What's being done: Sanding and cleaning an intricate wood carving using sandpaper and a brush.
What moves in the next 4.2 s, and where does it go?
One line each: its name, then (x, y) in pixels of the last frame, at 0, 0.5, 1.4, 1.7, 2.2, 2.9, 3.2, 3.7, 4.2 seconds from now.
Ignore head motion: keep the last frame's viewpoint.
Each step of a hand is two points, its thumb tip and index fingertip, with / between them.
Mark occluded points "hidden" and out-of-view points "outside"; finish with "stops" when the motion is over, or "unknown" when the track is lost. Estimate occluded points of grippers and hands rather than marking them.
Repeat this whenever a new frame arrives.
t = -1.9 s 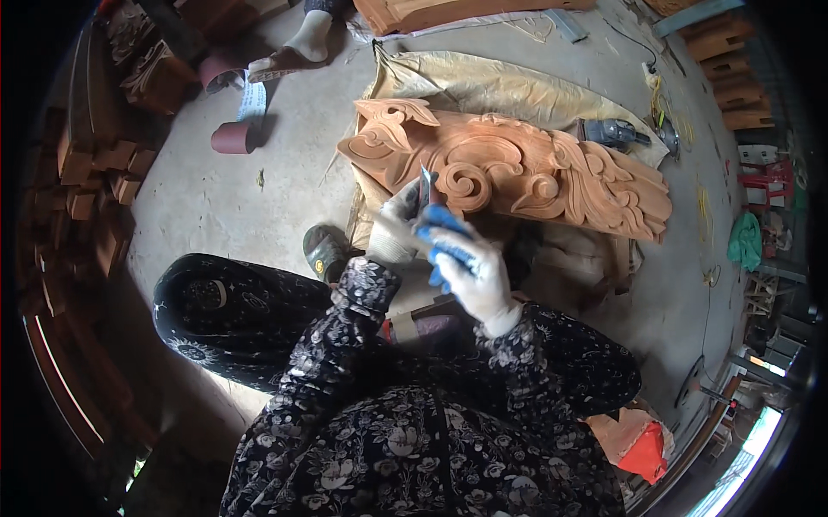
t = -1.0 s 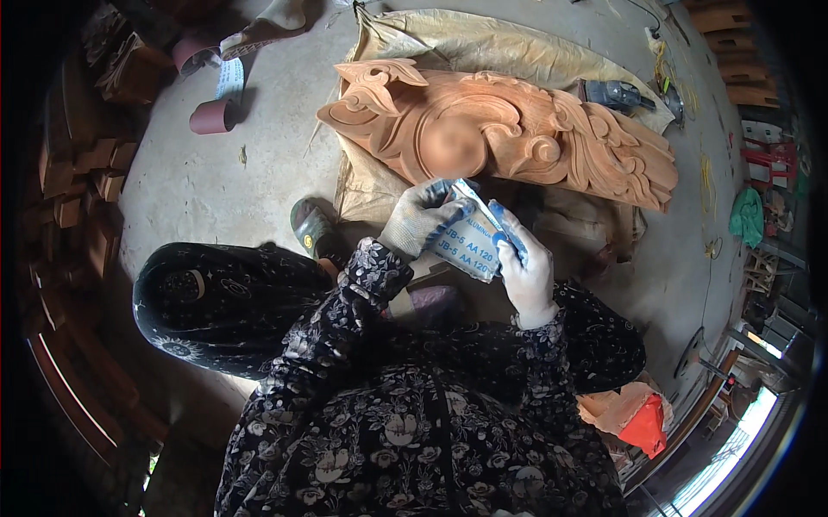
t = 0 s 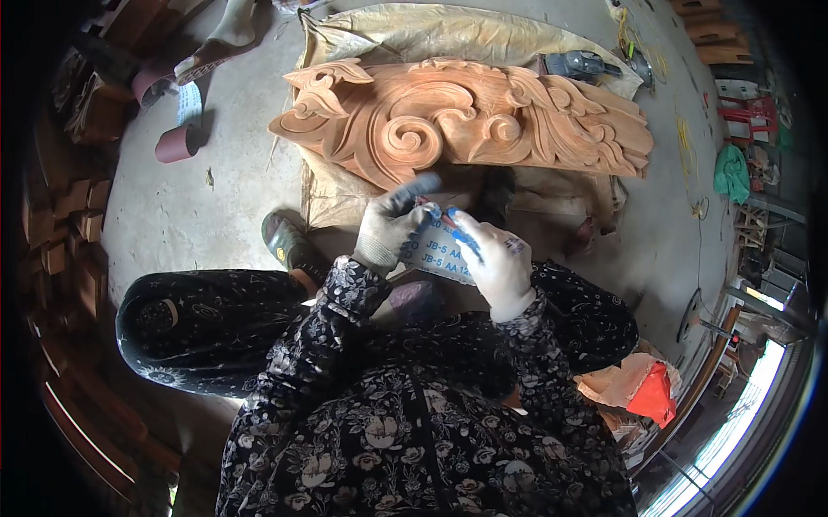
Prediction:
wooden stick with sandpaper wrapped on its tip: (446, 246) (450, 238) (497, 194) (504, 240) (488, 115) (480, 124) (475, 180) (470, 118) (478, 136)
left hand: (448, 198)/(456, 196) (442, 188)/(439, 160) (406, 225)/(402, 197) (394, 210)/(398, 195) (393, 199)/(402, 190) (333, 166)/(331, 166) (337, 173)/(324, 173) (325, 156)/(307, 166) (338, 150)/(323, 159)
right hand: (492, 250)/(482, 222) (476, 223)/(471, 195) (440, 244)/(440, 227) (434, 243)/(438, 225) (426, 211)/(418, 193) (404, 112)/(395, 113) (430, 170)/(421, 164) (425, 161)/(417, 155) (421, 121)/(414, 120)

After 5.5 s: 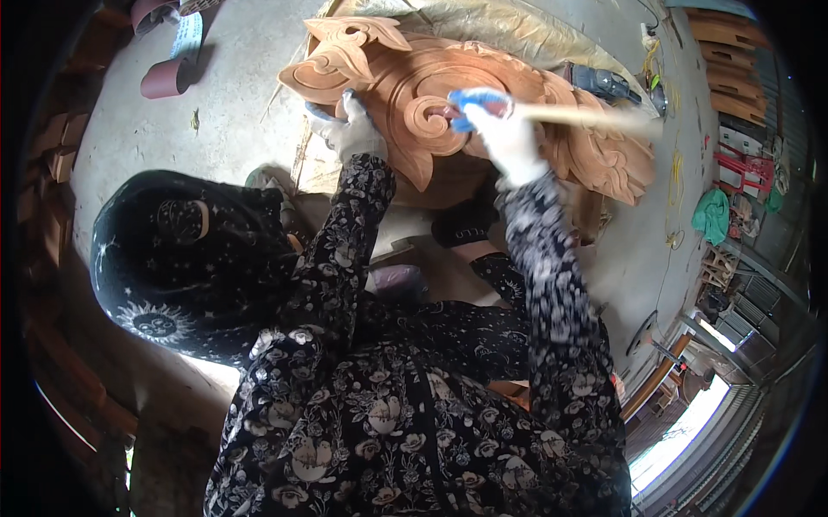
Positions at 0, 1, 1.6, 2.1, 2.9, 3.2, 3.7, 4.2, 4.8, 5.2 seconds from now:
wooden stick with sandpaper wrapped on its tip: (537, 114) (554, 104) (501, 30) (521, 15) (560, 127) (562, 149) (548, 83) (568, 57) (556, 195) (616, 183)
left hand: (351, 118)/(324, 125) (349, 87)/(313, 92) (344, 84)/(304, 89) (332, 75)/(294, 82) (369, 69)/(329, 72) (409, 79)/(363, 79) (346, 43)/(301, 50) (354, 82)/(320, 85) (415, 77)/(367, 71) (451, 26)/(401, 16)
right hand: (446, 171)/(447, 154) (532, 131)/(523, 123) (456, 63)/(452, 59) (416, 48)/(414, 46) (513, 75)/(507, 71) (592, 100)/(581, 97) (522, 74)/(523, 57) (481, 63)/(482, 50) (589, 114)/(584, 106) (583, 115)/(584, 109)

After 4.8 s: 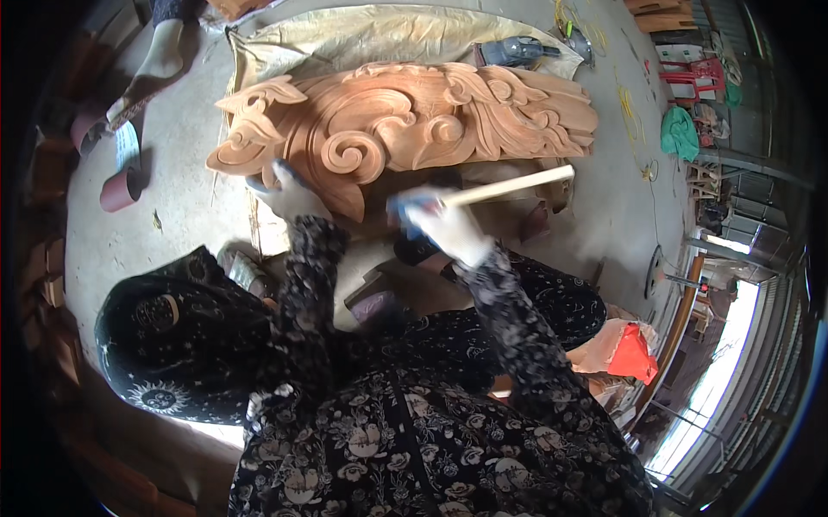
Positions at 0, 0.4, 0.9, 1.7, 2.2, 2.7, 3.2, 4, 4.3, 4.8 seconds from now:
wooden stick with sandpaper wrapped on its tip: (481, 194) (539, 156) (518, 160) (553, 176) (564, 161) (580, 184) (641, 156) (647, 157) (621, 139) (645, 162)
left hand: (306, 141)/(268, 150) (315, 81)/(273, 90) (328, 128)/(297, 141) (310, 153)/(304, 165) (317, 166)/(295, 178) (341, 159)/(330, 167) (333, 147)/(312, 153) (348, 99)/(333, 106) (332, 116)/(315, 125) (334, 152)/(313, 166)
right hand: (482, 100)/(476, 93) (476, 104)/(476, 97) (518, 112)/(520, 102) (528, 169)/(526, 158) (526, 144)/(527, 129) (547, 151)/(545, 137) (552, 146)/(549, 134) (595, 131)/(590, 124) (599, 142)/(596, 139) (585, 126)/(578, 121)

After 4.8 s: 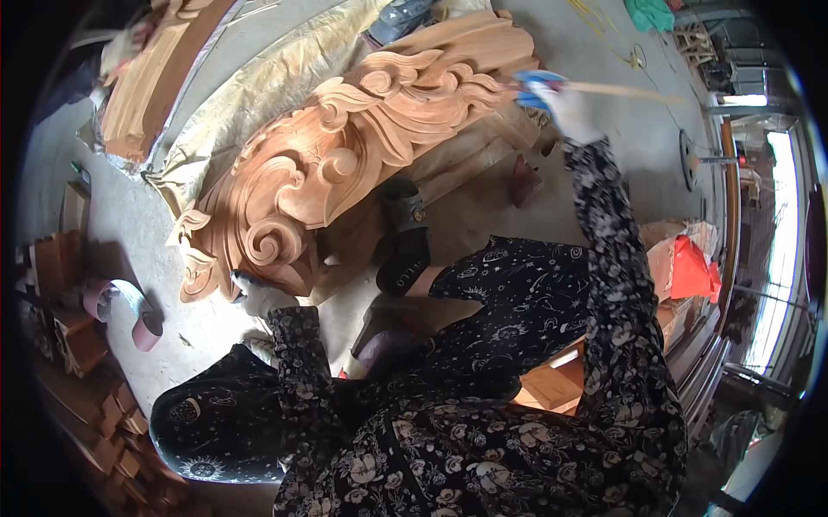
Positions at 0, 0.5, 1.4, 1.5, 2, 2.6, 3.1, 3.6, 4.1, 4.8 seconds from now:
wooden stick with sandpaper wrapped on its tip: (595, 88) (605, 103) (489, 111) (483, 133) (467, 136) (541, 13) (582, 32) (458, 143) (403, 165) (303, 176)
left hand: (243, 284)/(245, 292) (234, 276)/(243, 282) (232, 295)/(240, 300) (234, 288)/(243, 293) (235, 286)/(241, 287) (227, 253)/(236, 254) (222, 279)/(220, 283) (211, 319)/(213, 317) (220, 321)/(228, 321) (211, 326)/(210, 333)
right hand: (488, 86)/(479, 83) (535, 86)/(526, 81) (492, 76)/(489, 73) (439, 79)/(434, 76) (413, 104)/(414, 94) (414, 77)/(411, 66) (483, 27)/(478, 30) outside/(472, 2) (340, 142)/(335, 127) (276, 205)/(274, 197)

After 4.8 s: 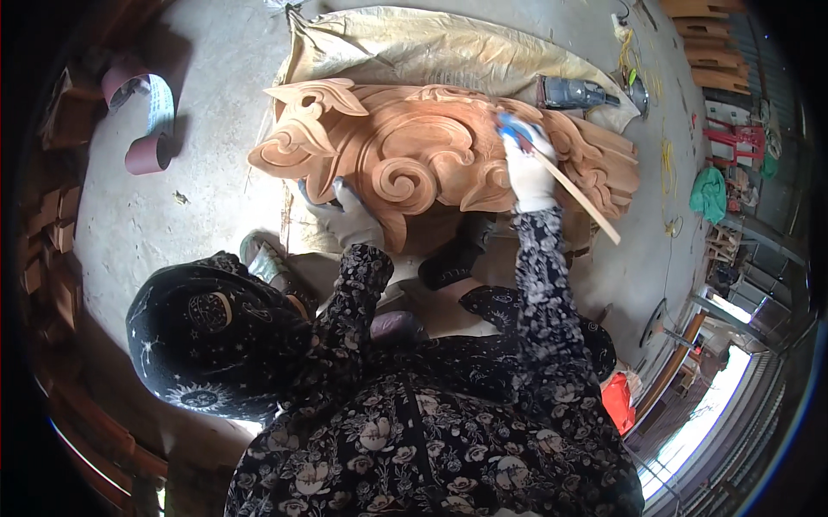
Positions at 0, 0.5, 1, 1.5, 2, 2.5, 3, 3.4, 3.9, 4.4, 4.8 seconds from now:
wooden stick with sandpaper wrapped on its tip: (559, 176) (526, 249) (313, 354) (171, 282) (187, 288) (136, 320) (184, 194) (97, 352) (167, 221) (224, 269) (234, 280)
left hand: (298, 199)/(274, 203) (225, 286)/(204, 285) (293, 324)/(305, 305) (289, 303)/(310, 288) (238, 217)/(239, 206) (245, 217)/(240, 213) (195, 228)/(201, 213) (246, 184)/(265, 173) (135, 247)/(132, 225) (249, 200)/(255, 187) (223, 273)/(235, 247)
right hand: (511, 167)/(507, 157) (400, 163)/(397, 145) (375, 212)/(374, 190) (373, 311)/(364, 289) (389, 221)/(393, 205) (448, 194)/(451, 188) (443, 159)/(445, 155) (443, 156)/(445, 150) (454, 166)/(457, 159) (451, 172)/(453, 164) (439, 179)/(443, 173)

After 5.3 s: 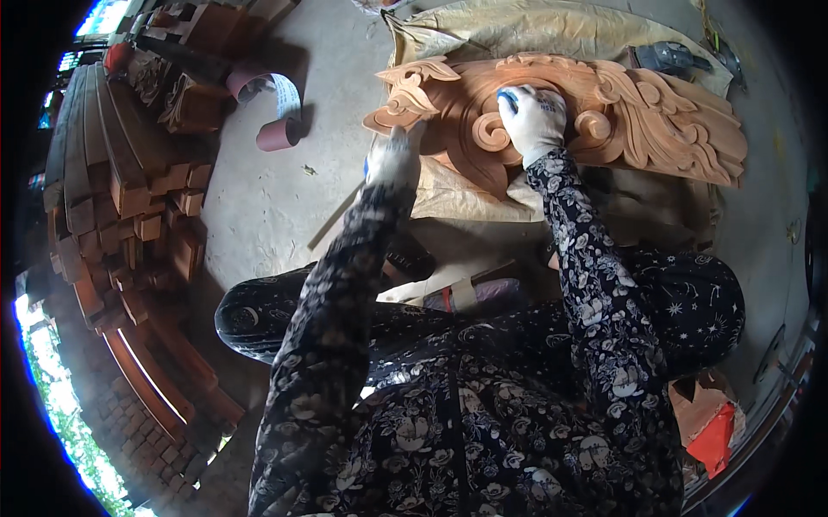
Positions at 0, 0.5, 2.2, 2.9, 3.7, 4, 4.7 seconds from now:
wooden stick with sandpaper wrapped on its tip: (354, 196) (408, 134) (465, 182) (486, 192) (491, 222) (486, 223) (520, 259)
left hand: (408, 151)/(418, 135) (437, 112)/(442, 98) (414, 167)/(417, 160) (402, 178)/(417, 183) (409, 170)/(419, 180) (381, 153)/(394, 159) (402, 154)/(419, 162)
right hand: (518, 103)/(522, 105) (528, 74)/(533, 73) (434, 130)/(427, 106) (440, 130)/(447, 124) (482, 211)/(478, 197) (430, 183)/(422, 162) (449, 184)/(439, 163)

